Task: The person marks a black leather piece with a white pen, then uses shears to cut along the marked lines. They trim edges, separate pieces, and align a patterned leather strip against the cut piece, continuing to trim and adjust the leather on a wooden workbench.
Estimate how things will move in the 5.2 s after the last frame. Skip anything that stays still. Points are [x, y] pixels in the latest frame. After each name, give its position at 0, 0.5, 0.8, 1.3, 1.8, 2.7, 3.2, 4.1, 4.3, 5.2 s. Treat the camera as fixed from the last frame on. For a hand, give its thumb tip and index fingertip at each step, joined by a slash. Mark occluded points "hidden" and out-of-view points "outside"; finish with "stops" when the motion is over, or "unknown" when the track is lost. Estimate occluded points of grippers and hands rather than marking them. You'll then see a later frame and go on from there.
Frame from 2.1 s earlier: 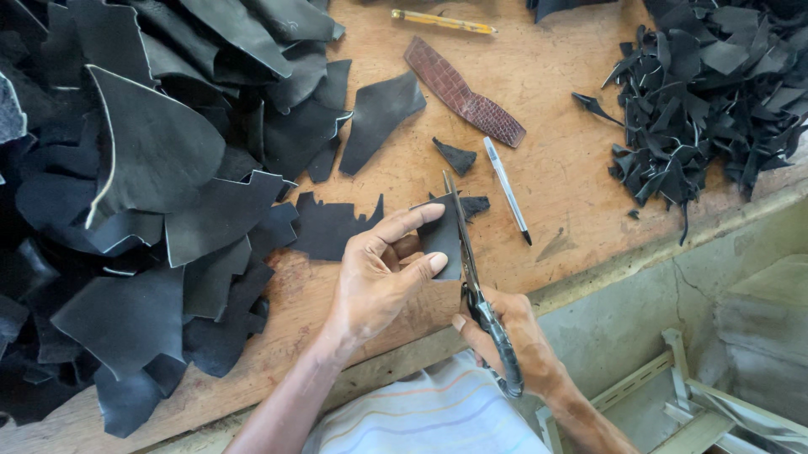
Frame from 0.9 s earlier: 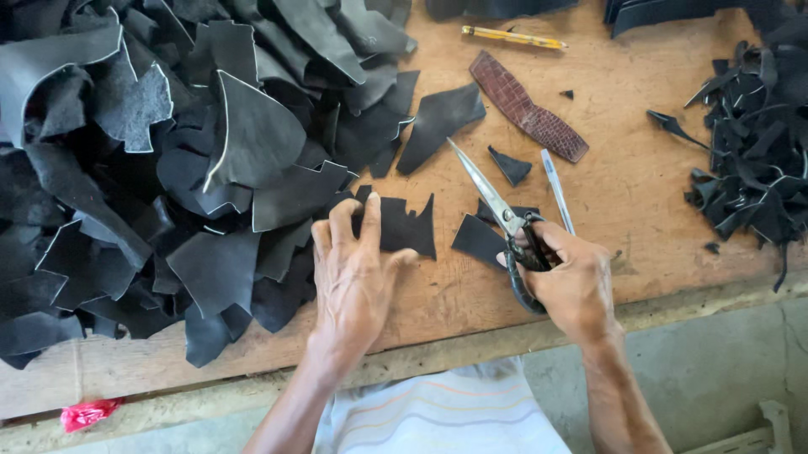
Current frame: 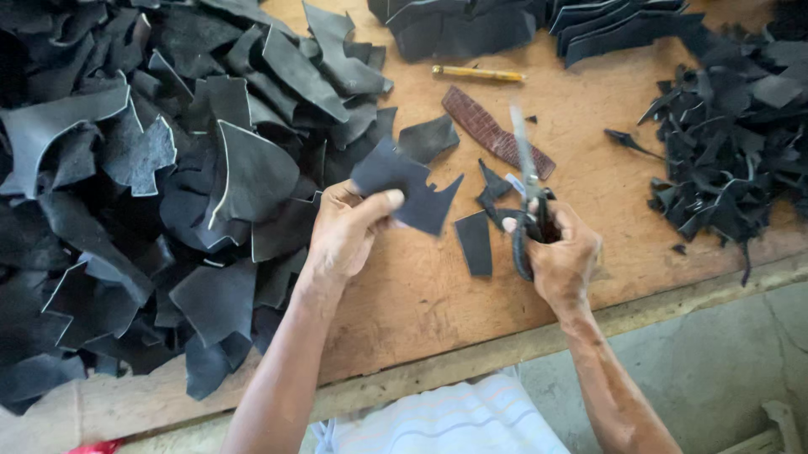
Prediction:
black-handled metal shears: [532, 192] [584, 191] [593, 203] [543, 327] [537, 324] [529, 348] [529, 350] [530, 351] [530, 352] [524, 334]
larger notched black leather piece: [404, 187] [405, 186] [418, 193] [430, 180] [427, 188] [463, 223] [474, 225] [475, 225] [477, 230] [492, 229]
left hand: [395, 199]/[402, 183] [418, 207]/[407, 162] [416, 199]/[420, 169] [429, 205]/[440, 174] [428, 206]/[439, 186] [455, 247]/[458, 209] [465, 248]/[471, 216] [463, 247]/[473, 215] [473, 261]/[474, 215] [487, 266]/[479, 205]
right hand: [510, 221]/[529, 214] [544, 218]/[561, 215] [554, 223]/[568, 216] [529, 365]/[531, 355] [522, 361]/[516, 348] [518, 389]/[514, 382] [521, 390]/[515, 386] [522, 393]/[515, 389] [520, 397]/[515, 391] [519, 370]/[503, 360]

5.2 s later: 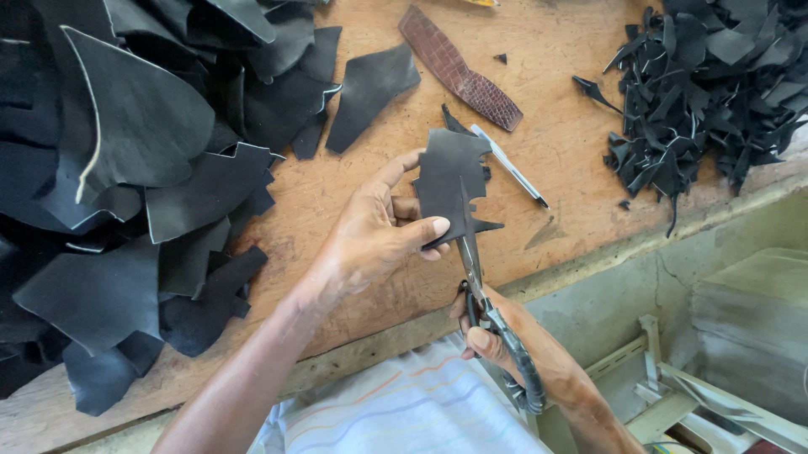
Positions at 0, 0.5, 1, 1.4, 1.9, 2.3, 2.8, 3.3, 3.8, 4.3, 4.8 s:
black-handled metal shears: [478, 293] [477, 286] [476, 281] [475, 281] [476, 278] [480, 275] stops
left hand: [443, 224]/[433, 154] [445, 225]/[435, 153] [442, 217]/[433, 151] [439, 215]/[432, 152] [442, 219]/[431, 149] [447, 211]/[455, 196] [450, 213]/[465, 211] [451, 216]/[463, 213] [450, 216]/[464, 211] [451, 205]/[456, 202] [447, 205]/[451, 192]
right hand: [477, 332]/[454, 316] [474, 326]/[455, 312] [469, 319]/[466, 321] [467, 320]/[472, 328] [468, 315]/[465, 317] [469, 314]/[462, 310] [469, 306]/[463, 306] [468, 304]/[464, 308] [468, 306]/[466, 308] [471, 314]/[471, 317] [469, 313]/[472, 319]

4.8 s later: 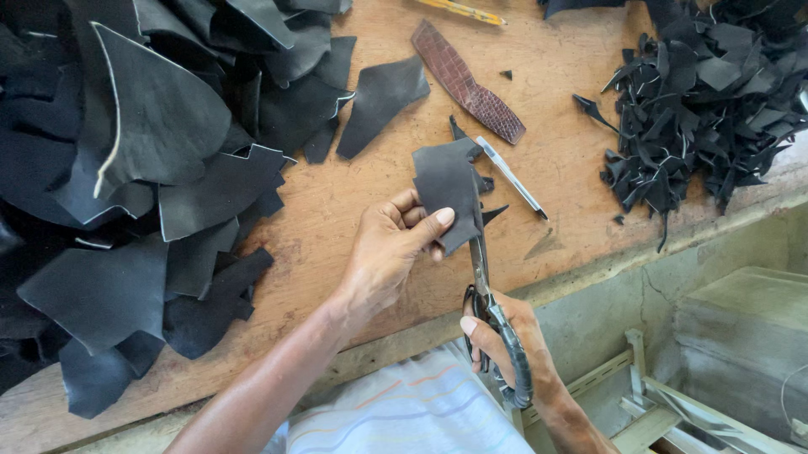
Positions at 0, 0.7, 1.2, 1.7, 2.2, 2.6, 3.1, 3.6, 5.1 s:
larger notched black leather piece: [448, 193] [440, 208] [446, 211] [446, 207] [446, 205] [447, 207] [446, 206] [443, 206] [441, 198]
left hand: [448, 214]/[452, 202] [441, 207]/[448, 203] [444, 202]/[457, 199] [438, 193]/[459, 197] [432, 189]/[453, 198] [433, 189]/[451, 187] [438, 189]/[447, 175] [438, 192]/[445, 183] [439, 188]/[441, 167]
right hand: [466, 322]/[468, 328] [464, 336]/[475, 348] [462, 324]/[465, 334] [464, 318]/[463, 326] [464, 315]/[460, 321] [467, 316]/[459, 324] [463, 317]/[458, 324] [460, 316]/[458, 326] [454, 319]/[461, 333]

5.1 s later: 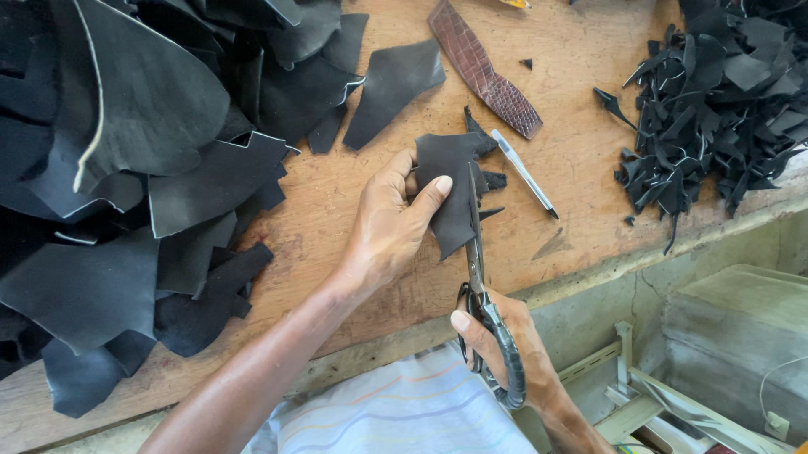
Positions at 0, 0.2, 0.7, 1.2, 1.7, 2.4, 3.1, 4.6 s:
black-handled metal shears: [477, 280] [476, 280] [478, 284] [477, 281] [483, 267] [483, 272] [485, 258] [515, 176]
larger notched black leather piece: [448, 192] [447, 192] [448, 193] [445, 193] [458, 206] [453, 210] [456, 221] [368, 199]
left hand: [447, 181]/[450, 158] [446, 183]/[450, 156] [446, 183]/[451, 160] [445, 185]/[451, 171] [454, 193]/[464, 183] [452, 193]/[466, 182] [456, 196]/[474, 190] [367, 192]/[367, 167]
right hand: [457, 316]/[463, 330] [456, 317]/[464, 329] [458, 320]/[470, 334] [460, 317]/[471, 331] [463, 303]/[465, 312] [465, 312]/[474, 326] [464, 293]/[466, 300] [478, 221]/[508, 211]

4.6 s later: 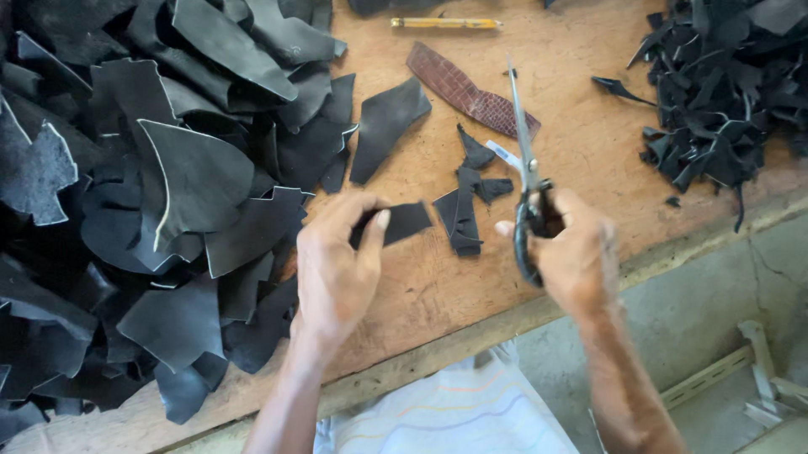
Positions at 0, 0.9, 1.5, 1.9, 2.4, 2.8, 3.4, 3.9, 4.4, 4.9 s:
black-handled metal shears: [530, 179] [532, 158] stops
small tapered black leather piece: [453, 218] [453, 218] [455, 217] [446, 235] [443, 241] stops
larger notched black leather piece: [391, 224] [371, 229] [375, 234] [371, 242] [371, 244] [366, 243] stops
thin jagged black leather offcut: [466, 209] [471, 210] hidden hidden hidden [501, 225] stops
left hand: [385, 219]/[381, 197] [449, 283]/[456, 266] [363, 263]/[334, 201] [354, 268]/[337, 204] [354, 268]/[340, 205] [310, 267]/[289, 237] [344, 272]/[340, 252] [321, 279]/[314, 259] [370, 333]/[359, 338] [371, 330]/[360, 338]
right hand: [505, 229]/[535, 213] [467, 239]/[486, 199] [462, 259]/[476, 219] [466, 262]/[450, 230] [467, 259]/[439, 240] [505, 206]/[473, 193] [441, 278]/[424, 234] [443, 283]/[431, 218] [542, 201]/[532, 195] [543, 198]/[533, 196]

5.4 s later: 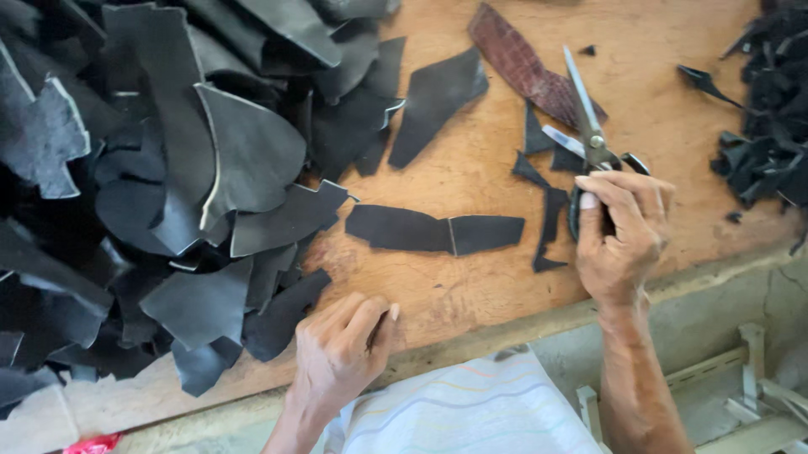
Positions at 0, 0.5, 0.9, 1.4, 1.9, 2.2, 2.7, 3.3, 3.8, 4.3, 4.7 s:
small tapered black leather piece: [486, 233] [474, 226] [469, 230] [450, 235] [481, 145] outside outside stops
larger notched black leather piece: [399, 230] [399, 230] [399, 230] [418, 229] [435, 131] outside outside stops
yellow pencil: outside outside outside outside outside outside outside outside outside [567, 124] [520, 205]
left hand: [393, 309]/[383, 314] [398, 272]/[394, 263] [410, 252]/[406, 243] [403, 227]/[405, 211] [399, 220]/[375, 190] [398, 204]/[386, 172] [397, 200]/[386, 171] [406, 202]/[394, 178] [406, 200]/[397, 178] [442, 222]/[427, 174] [484, 189]/[496, 183]
right hand: [587, 188]/[582, 182] [444, 231]/[442, 204] [450, 228]/[460, 218] [438, 235]/[447, 221] [495, 155]/[506, 148] outside outside outside outside [550, 155]/[562, 137] [594, 196]/[635, 161]

